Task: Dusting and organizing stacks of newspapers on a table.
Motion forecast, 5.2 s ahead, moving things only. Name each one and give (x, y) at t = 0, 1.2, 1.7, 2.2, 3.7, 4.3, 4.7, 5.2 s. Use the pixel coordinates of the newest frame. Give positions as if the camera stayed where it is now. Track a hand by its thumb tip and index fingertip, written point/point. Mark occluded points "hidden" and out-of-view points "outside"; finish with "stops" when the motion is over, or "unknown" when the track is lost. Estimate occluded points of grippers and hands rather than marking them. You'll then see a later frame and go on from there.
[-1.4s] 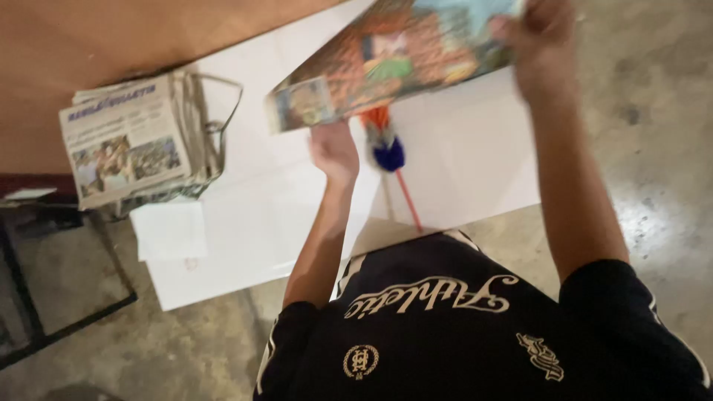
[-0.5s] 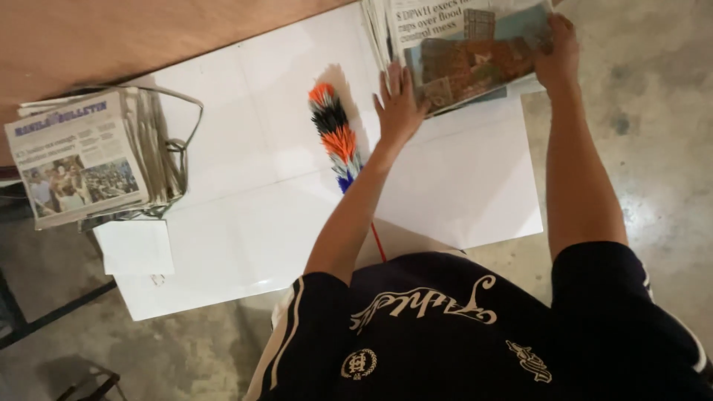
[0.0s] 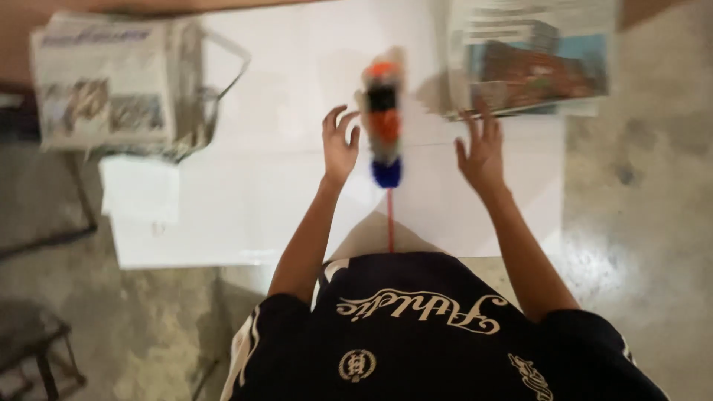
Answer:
Manila Bulletin newspaper with crowd photos: (102, 87) (251, 105) (340, 140) (316, 157) (398, 158) (375, 140) (365, 145) (366, 147)
left hand: (356, 129)/(358, 113) (283, 165)/(289, 157) (264, 161)/(266, 158) (289, 177)/(287, 171) (323, 159)/(320, 148) (324, 167)/(316, 140) (339, 182)/(330, 156) (355, 184)/(348, 156)
right hand: (458, 141)/(464, 112) (311, 137)/(315, 137) (392, 175)/(391, 162) (374, 160)/(378, 153) (510, 122)/(515, 131) (415, 187)/(422, 160) (377, 180)/(376, 151) (372, 178)/(370, 155)

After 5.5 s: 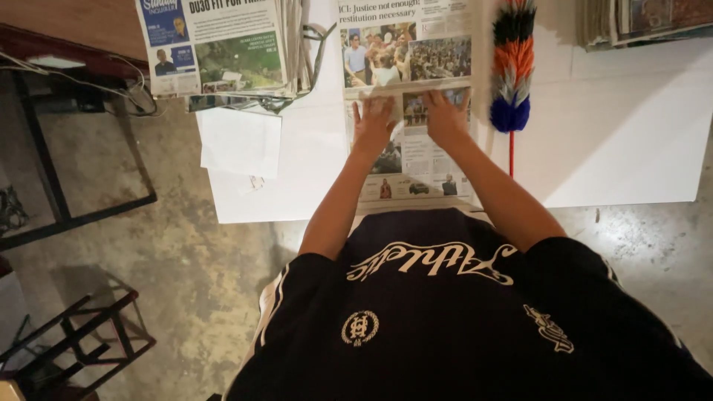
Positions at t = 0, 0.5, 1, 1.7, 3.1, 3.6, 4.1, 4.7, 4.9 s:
Manila Bulletin newspaper with crowd photos: (407, 89) (412, 98) (390, 86) (390, 86) (390, 86) (390, 86) (390, 86) (391, 67) (394, 65)
multicolored duster with red handle: (511, 84) (511, 84) (505, 78) (451, 31) (552, 113) (400, 71) (471, 73) (488, 91) (486, 89)
left hand: (394, 124)/(391, 95) (390, 139)/(383, 113) (393, 120)/(381, 90) (351, 182)/(348, 168) (348, 177)/(332, 160) (357, 176)/(351, 153) (384, 164)/(385, 152) (433, 162)/(436, 156) (429, 150)/(433, 146)
right hand: (432, 116)/(425, 92) (478, 113)/(479, 102) (516, 163)/(517, 165) (479, 103)/(480, 102) (526, 194)/(526, 197) (461, 134)/(466, 126) (488, 160)/(486, 168) (510, 167)/(505, 189) (510, 168)/(504, 188)

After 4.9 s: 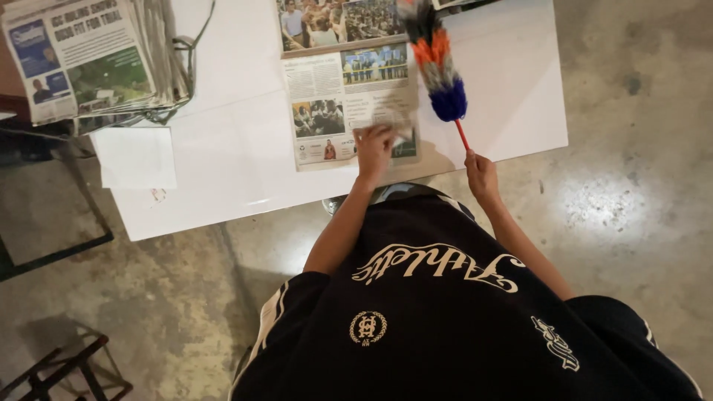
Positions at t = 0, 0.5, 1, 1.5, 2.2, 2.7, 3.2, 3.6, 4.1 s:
Manila Bulletin newspaper with crowd photos: (345, 56) (353, 77) (321, 76) (335, 69) (341, 69) (324, 67) stops
multicolored duster with red handle: (439, 74) (439, 59) (416, 78) (328, 102) outside (325, 8) (387, 53) (465, 88) (509, 49)
left hand: (391, 140)/(395, 135) (285, 130)/(282, 127) (227, 181)/(228, 174) (265, 171)/(269, 172) (268, 177)/(273, 181) (249, 172)/(227, 176) (317, 155)/(306, 140) (304, 146)/(298, 142) (416, 172)/(421, 152)
right hand: (470, 149)/(468, 169) (458, 143)/(454, 162) (456, 147)/(457, 153) (408, 109)/(408, 107) (368, 34)/(375, 41) (384, 64)/(384, 48) (456, 130)/(458, 116) (488, 171)/(493, 168) (519, 142)/(512, 151)

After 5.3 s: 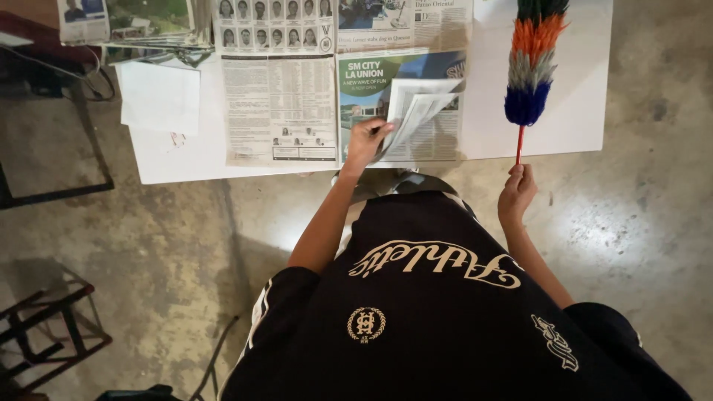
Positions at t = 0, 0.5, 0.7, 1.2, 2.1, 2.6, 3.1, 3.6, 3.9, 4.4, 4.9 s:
Manila Bulletin newspaper with crowd photos: (338, 58) (364, 59) (369, 69) (365, 76) (342, 79) (318, 69) stops
multicolored duster with red handle: (531, 72) (551, 74) (552, 80) (441, 99) (434, 16) (398, 2) outside (487, 19) (403, 135) (434, 141) (504, 93)
left hand: (394, 128)/(393, 127) (382, 105)/(379, 107) (338, 105)/(339, 101) (264, 147)/(265, 147) (283, 157)/(269, 160) (325, 158)/(280, 148) (321, 161)/(282, 148) (313, 155)/(288, 139) (303, 148)/(290, 133) (299, 147)/(285, 133) (386, 187)/(391, 173)
right hand: (521, 165)/(512, 176) (523, 169)/(510, 180) (522, 173)/(509, 183) (485, 168)/(488, 171) (454, 87)/(459, 92) (424, 53)/(432, 60) (435, 19)/(445, 30) (487, 88)/(491, 95) (474, 184)/(472, 181) (477, 200)/(481, 204) (494, 177)/(488, 193)

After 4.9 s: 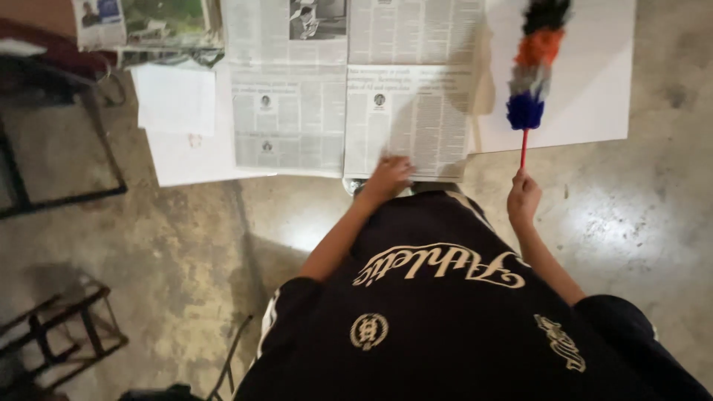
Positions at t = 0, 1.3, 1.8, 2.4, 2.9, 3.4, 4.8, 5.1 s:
Manila Bulletin newspaper with crowd photos: (348, 67) (344, 81) (356, 78) (367, 80) (376, 86) (386, 87) (393, 72) (388, 69)
multicolored duster with red handle: (531, 80) (520, 65) (523, 64) (457, 86) (421, 86) (401, 39) (381, 147) (513, 30)
left hand: (410, 183)/(414, 169) (411, 161)/(418, 162) (363, 119)/(362, 115) (267, 146)/(265, 140) (285, 162)/(286, 168) (288, 160)/(293, 163) (280, 158)/(288, 165) (277, 162)/(283, 172)
right hand: (523, 169)/(516, 185) (534, 152)/(534, 175) (533, 155)/(527, 176) (501, 159)/(502, 174) (480, 154)/(482, 161) (470, 93)/(473, 96) (463, 162)/(466, 156) (520, 117)/(515, 126)

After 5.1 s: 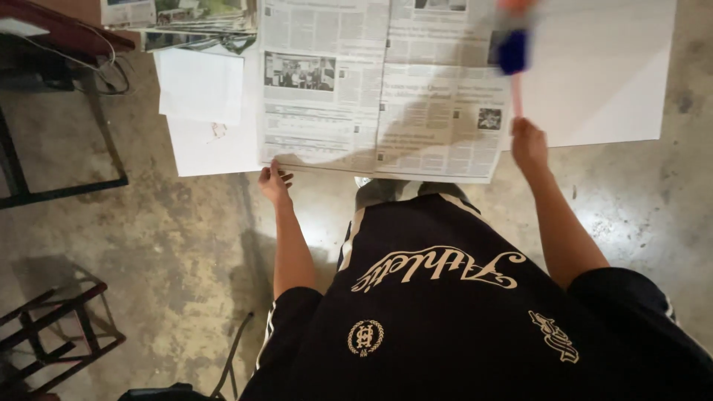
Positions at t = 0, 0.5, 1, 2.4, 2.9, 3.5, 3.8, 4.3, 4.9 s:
Manila Bulletin newspaper with crowd photos: (384, 69) (365, 74) (365, 74) (362, 87) (351, 83) (357, 84) (372, 81) (361, 84) (359, 77)
multicolored duster with red handle: (514, 31) (507, 30) (501, 90) (527, 48) (448, 92) (407, 72) (362, 83) (342, 39) (472, 27)
left hand: (273, 160)/(279, 170) (335, 166)/(328, 157) (321, 161)/(316, 152) (366, 136)/(368, 138) (265, 160)/(271, 161) (280, 169)/(287, 171) (295, 166)/(300, 171) (293, 168)/(298, 173) (290, 168)/(295, 170)
right hand: (518, 119)/(513, 128) (518, 103)/(515, 113) (534, 162)/(538, 173) (533, 141)/(529, 165) (505, 157)/(510, 164) (468, 142)/(467, 134) (442, 118)/(443, 101) (420, 78)/(418, 68) (495, 115)/(495, 115)

